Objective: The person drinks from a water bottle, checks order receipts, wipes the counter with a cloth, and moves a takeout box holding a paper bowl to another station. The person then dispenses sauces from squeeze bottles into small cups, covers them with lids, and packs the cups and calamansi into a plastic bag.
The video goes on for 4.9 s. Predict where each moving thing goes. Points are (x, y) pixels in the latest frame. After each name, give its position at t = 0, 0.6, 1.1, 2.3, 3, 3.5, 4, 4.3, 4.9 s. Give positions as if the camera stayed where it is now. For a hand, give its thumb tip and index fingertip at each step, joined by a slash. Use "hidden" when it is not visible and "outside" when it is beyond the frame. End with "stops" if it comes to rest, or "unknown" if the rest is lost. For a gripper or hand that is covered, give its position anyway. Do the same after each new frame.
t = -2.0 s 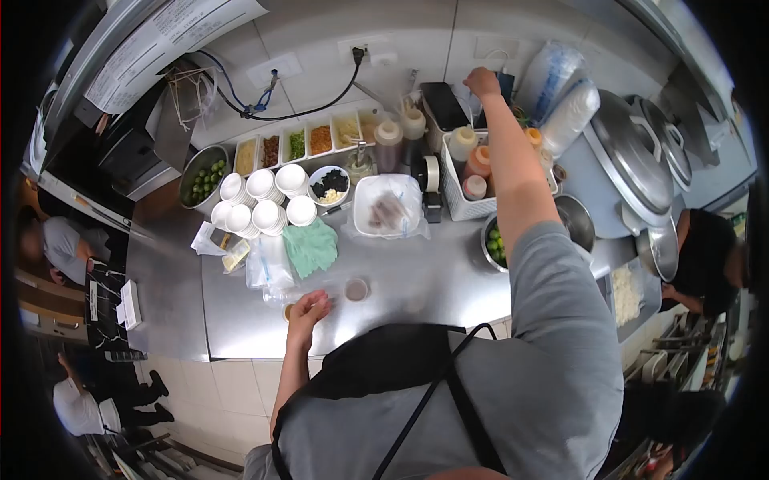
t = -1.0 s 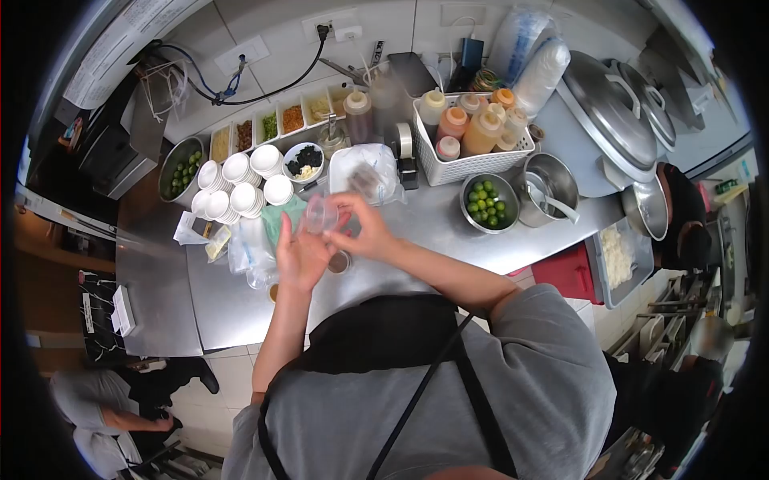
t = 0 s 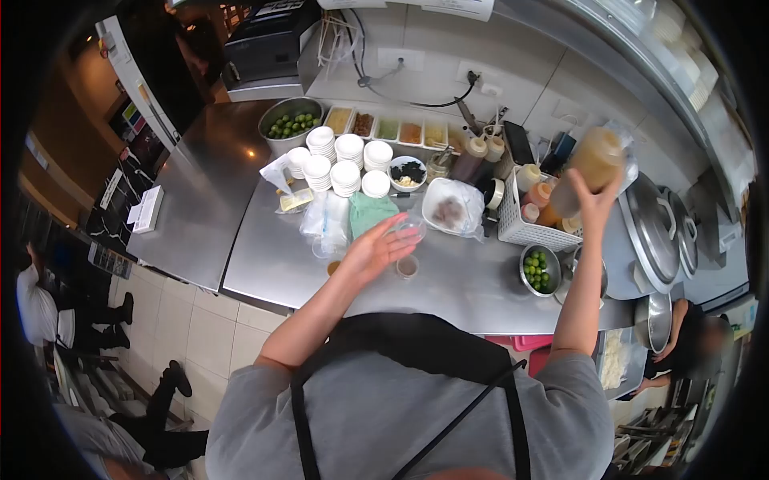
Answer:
clear plastic sauce cup: (411, 228) (415, 223) (421, 227) (431, 238) (431, 240) (391, 237) (363, 256) (366, 259) (372, 265)
large squeeze bottle of brown sauce: (588, 172) (488, 192) (495, 190) (555, 211) stops
clear plastic cup lid: hidden hidden hidden hidden hidden hidden (335, 244) (305, 262) (332, 252)
left hand: (389, 218)/(405, 216) (401, 207)/(414, 208) (403, 210)/(417, 211) (407, 225)/(420, 223) (410, 232)/(414, 234) (387, 232)/(385, 223) (340, 245)/(335, 237) (308, 259)/(305, 255) (328, 245)/(337, 251)
right hand: (574, 171)/(616, 156) (482, 199)/(449, 188) (487, 199)/(453, 190) (533, 205)/(560, 189) (419, 251)/(437, 211) (387, 225)/(388, 226) (355, 248)/(364, 245) (343, 277)/(349, 258) (337, 270)/(336, 242)

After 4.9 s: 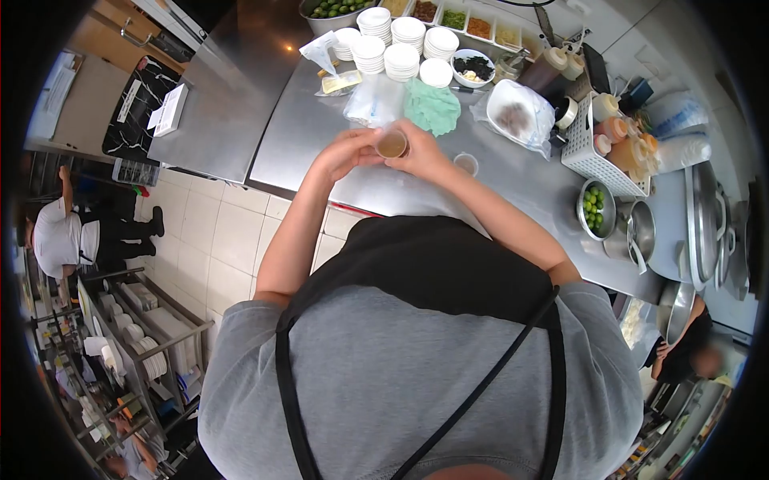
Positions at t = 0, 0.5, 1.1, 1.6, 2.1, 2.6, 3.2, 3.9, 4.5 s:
clear cup of brown sauce: (390, 144) (418, 144) (431, 160) (443, 170) stops
clear plastic cup lid: (382, 138) (418, 141) (431, 159) (443, 169) stops
clear plastic bag: hidden hidden hidden (700, 152) (711, 146) (722, 129) (523, 104) (463, 107) (440, 111)
left hand: (379, 129)/(388, 138) (416, 139)/(413, 131) (430, 156)/(423, 152) (458, 157)/(439, 129) (429, 144)/(419, 130) (445, 140)/(439, 121) (516, 94)/(503, 74) (453, 101)/(447, 80) (417, 78)/(415, 59)
right hand: (386, 160)/(389, 128) (413, 135)/(416, 136) (486, 122)/(494, 116) (695, 150)/(701, 154) (722, 140)/(719, 141) unknown

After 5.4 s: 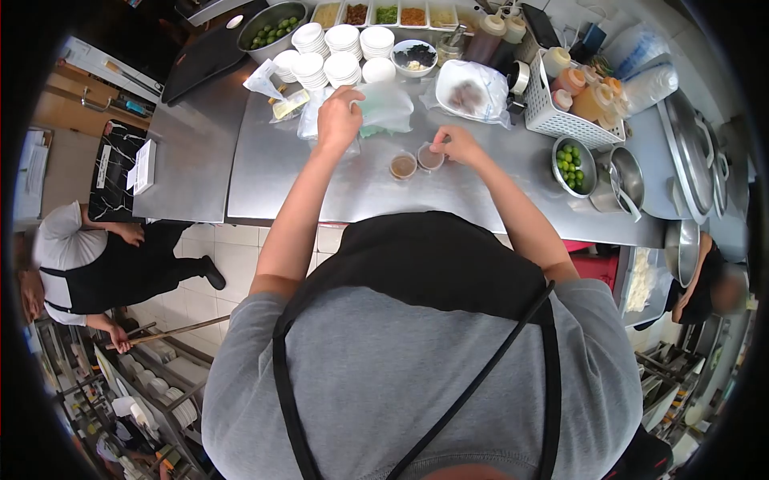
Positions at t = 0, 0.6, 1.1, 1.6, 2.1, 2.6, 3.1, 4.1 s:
clear plastic bag: (381, 109) (432, 111) (436, 122) (434, 122) (431, 129) stops
left hand: (354, 108)/(360, 97) (418, 115)/(437, 93) (415, 121)/(425, 103) (419, 133)/(427, 109) (421, 133)/(420, 99) (418, 130)/(427, 102) (421, 129)/(432, 99) (422, 141)/(431, 106)
right hand: (432, 150)/(435, 144) (433, 120)/(426, 110) (423, 121)/(421, 119) (434, 158)/(440, 157) (421, 123)/(422, 116) (419, 135)/(420, 122) (428, 125)/(424, 116) (431, 138)/(433, 112)

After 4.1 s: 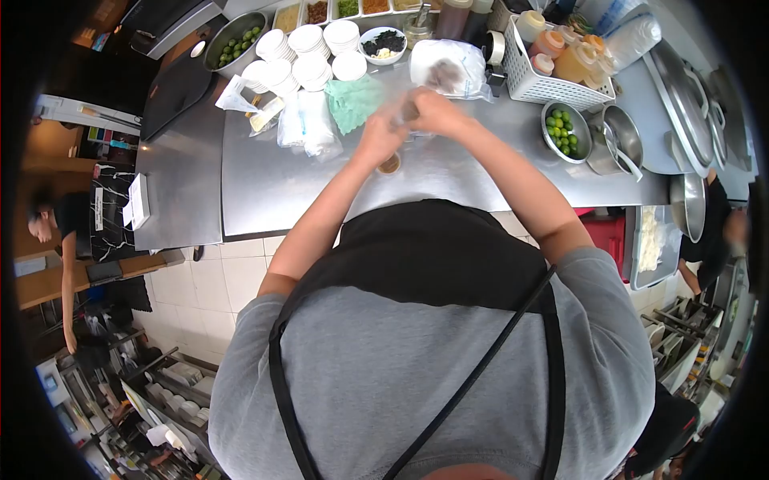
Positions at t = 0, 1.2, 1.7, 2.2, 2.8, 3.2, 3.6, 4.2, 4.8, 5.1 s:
clear cup of brown sauce: (388, 162) (398, 174) hidden hidden hidden hidden (403, 122) stops
clear plastic cup lid: (388, 161) (398, 172) hidden hidden hidden hidden hidden hidden hidden hidden
handful of green calamansi: hidden hidden hidden hidden hidden hidden hidden (578, 122) (560, 99) (547, 84)
left hand: (402, 129)/(404, 92) (390, 132)/(397, 110) (397, 123)/(399, 93) (395, 120)/(397, 90) (392, 117)/(395, 89) (393, 126)/(394, 100) (395, 127)/(397, 103) (391, 125)/(393, 103) (395, 122)/(396, 99) (397, 121)/(395, 97)
right hand: (410, 125)/(408, 98) (401, 165)/(409, 154) (399, 121)/(399, 112) (407, 112)/(404, 108) (442, 122)/(430, 114) (558, 118)/(561, 109) (548, 128)/(549, 114) (585, 118)/(575, 113) (550, 124)/(564, 123) (534, 84)/(534, 78)

